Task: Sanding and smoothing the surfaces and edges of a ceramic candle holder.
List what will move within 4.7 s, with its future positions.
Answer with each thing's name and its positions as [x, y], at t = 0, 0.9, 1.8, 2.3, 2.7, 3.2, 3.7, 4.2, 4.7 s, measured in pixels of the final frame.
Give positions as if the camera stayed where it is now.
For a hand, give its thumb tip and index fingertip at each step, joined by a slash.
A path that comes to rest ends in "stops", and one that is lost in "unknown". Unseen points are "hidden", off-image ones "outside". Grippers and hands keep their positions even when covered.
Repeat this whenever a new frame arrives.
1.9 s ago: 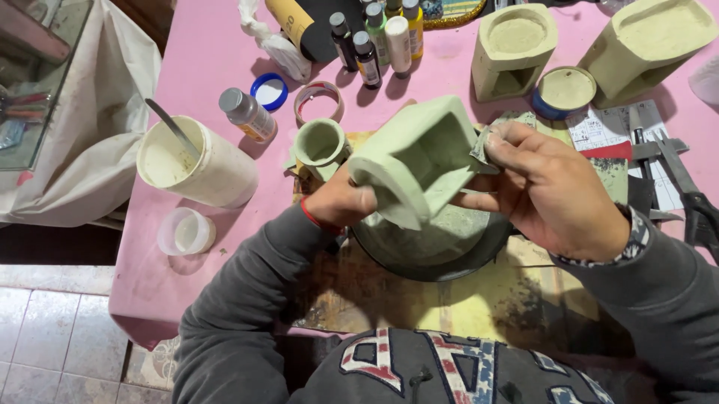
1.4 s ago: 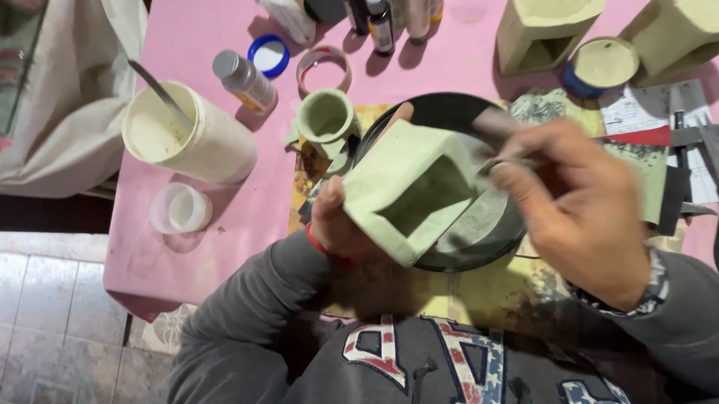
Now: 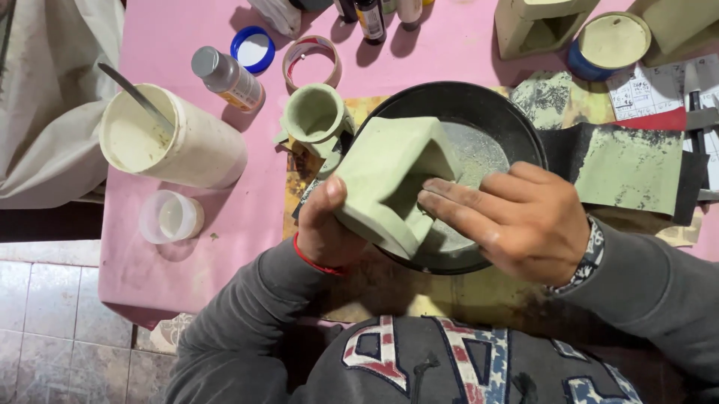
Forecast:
pale green ceramic candle holder: [393, 183] [398, 185] [404, 194] [407, 194] [405, 191] [407, 193] [406, 192] [407, 194] [410, 199]
left hand: [332, 181]/[396, 153] [337, 174]/[392, 152] [340, 202]/[410, 128] [360, 195]/[406, 137] [363, 204]/[404, 134] [360, 204]/[405, 132] [361, 200]/[409, 140] [364, 203]/[406, 140] [375, 216]/[408, 141]
right hand: [468, 218]/[425, 191] [450, 228]/[421, 212] [470, 228]/[433, 226] [478, 240]/[439, 225] [476, 235]/[444, 221] [467, 227]/[440, 225] [462, 229]/[444, 221] [475, 230]/[439, 226] [468, 255]/[433, 229]

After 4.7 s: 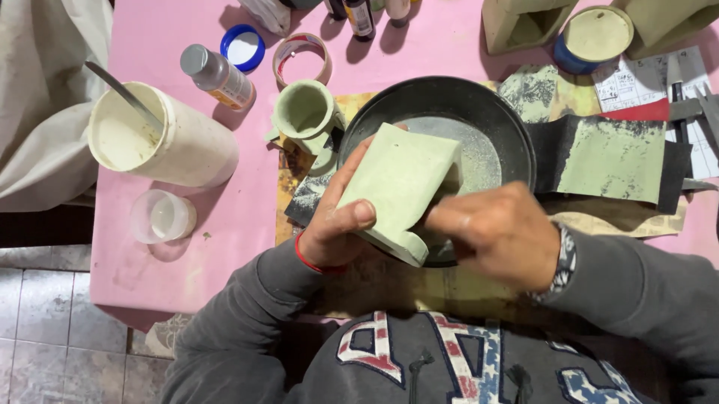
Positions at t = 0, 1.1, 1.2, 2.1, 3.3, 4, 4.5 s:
left hand: [364, 207]/[399, 133] [385, 210]/[401, 139] [382, 212]/[405, 143] [375, 214]/[396, 132] [349, 191]/[390, 130] [353, 191]/[398, 136] [356, 194]/[396, 133]
right hand: [460, 245]/[424, 221] [451, 227]/[431, 212] [448, 256]/[427, 232] [461, 259]/[432, 234] [465, 220]/[429, 207] [455, 211]/[432, 195] [455, 219]/[432, 204]

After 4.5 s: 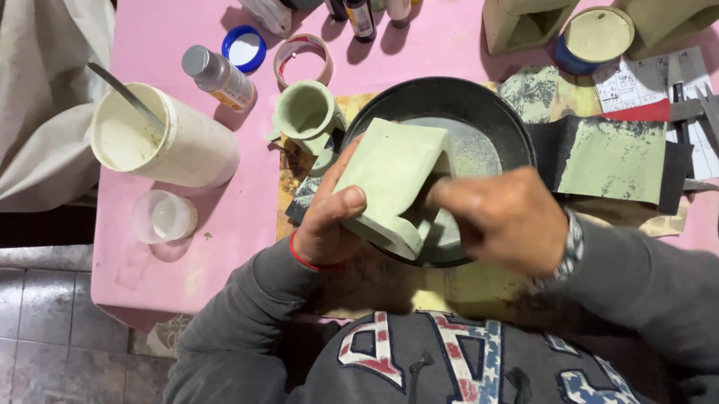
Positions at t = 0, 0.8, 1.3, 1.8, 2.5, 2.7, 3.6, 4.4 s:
pale green ceramic candle holder: [393, 185] [387, 187] [404, 161] [408, 177] [413, 176] [411, 173] [407, 169] [404, 168]
small folded sandpaper piece: hidden [472, 180] [487, 155] [503, 164] [388, 216] hidden hidden hidden
left hand: [352, 194]/[392, 133] [397, 256]/[348, 103] [369, 156]/[400, 100] [329, 137]/[396, 128] [344, 132]/[414, 130] [353, 135]/[415, 132] [358, 136]/[413, 129] [353, 134]/[411, 128]
right hand: [452, 219]/[429, 203] [496, 197]/[468, 181] [496, 153]/[491, 143] [528, 160]/[518, 146] [421, 233]/[394, 214] [427, 226]/[406, 216] [430, 229]/[410, 211] [430, 225]/[408, 204]

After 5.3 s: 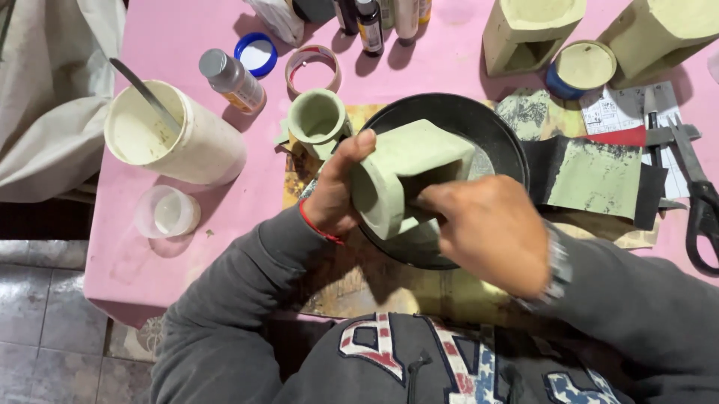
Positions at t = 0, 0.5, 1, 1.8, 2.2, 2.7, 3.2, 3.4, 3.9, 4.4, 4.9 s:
pale green ceramic candle holder: [409, 174] [412, 177] [409, 174] [401, 175] [402, 186] [420, 152] [380, 179] [390, 185] [401, 181] stops
small folded sandpaper piece: hidden hidden hidden [479, 168] [440, 198] [452, 187] [469, 179] [438, 208] hidden hidden hidden
left hand: [365, 134]/[411, 134] [376, 144]/[420, 141] [368, 140]/[415, 140] [351, 122]/[399, 127] [363, 128]/[414, 140] [418, 227]/[398, 127] [343, 227]/[374, 157] [366, 243]/[387, 158] [391, 237]/[400, 133] [390, 237]/[400, 126] [391, 236]/[402, 127]
right hand: [446, 227]/[424, 204] [436, 232]/[426, 213] [433, 231]/[417, 217] [516, 169]/[499, 157] [455, 193]/[444, 192] [454, 190]/[453, 193] [494, 183]/[490, 173] [459, 223]/[459, 206] [439, 246]/[433, 238] [454, 251]/[430, 237] [459, 243]/[440, 235]

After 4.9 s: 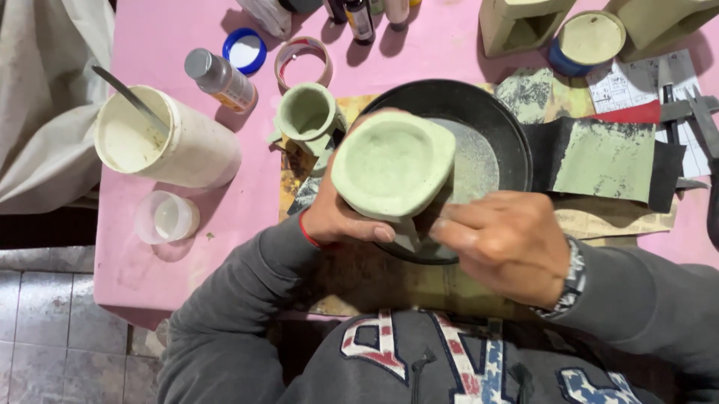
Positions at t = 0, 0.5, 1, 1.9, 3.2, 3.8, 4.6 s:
pale green ceramic candle holder: [394, 174] [398, 180] [397, 173] [402, 173] [413, 173] [405, 174] [409, 180]
left hand: [388, 234]/[395, 117] [389, 234]/[400, 128] [388, 230]/[402, 117] [392, 227]/[405, 117] [408, 236]/[409, 120] [398, 233]/[404, 120] [400, 231]/[411, 124]
right hand: [461, 238]/[439, 231] [450, 237]/[449, 226] [471, 223]/[439, 207] [464, 231]/[429, 209] [447, 223]/[443, 210] [457, 232]/[430, 214] [454, 235]/[455, 231]

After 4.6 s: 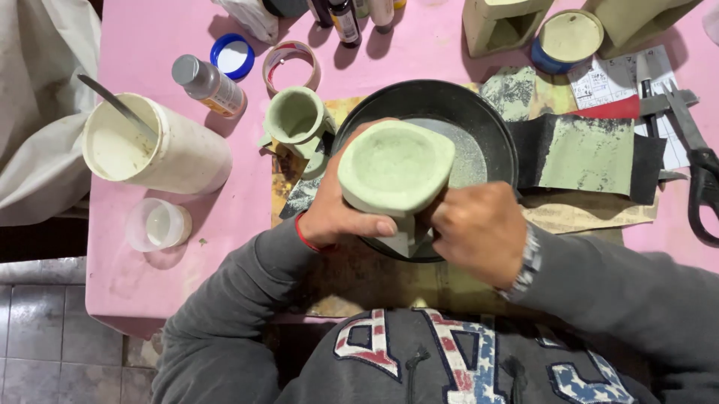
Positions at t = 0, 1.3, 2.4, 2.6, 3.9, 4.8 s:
pale green ceramic candle holder: [395, 180] [379, 174] [387, 179] [391, 179] [399, 194] [399, 194]
left hand: [388, 230]/[396, 125] [336, 188]/[390, 136] [344, 153]/[391, 142] [353, 150]/[394, 148] [380, 154]/[419, 159] [387, 166]/[419, 162]
right hand: [444, 232]/[444, 229] [397, 224]/[389, 226] [454, 193]/[422, 179] [446, 207]/[414, 177] [460, 194]/[447, 184] [441, 207]/[440, 203]

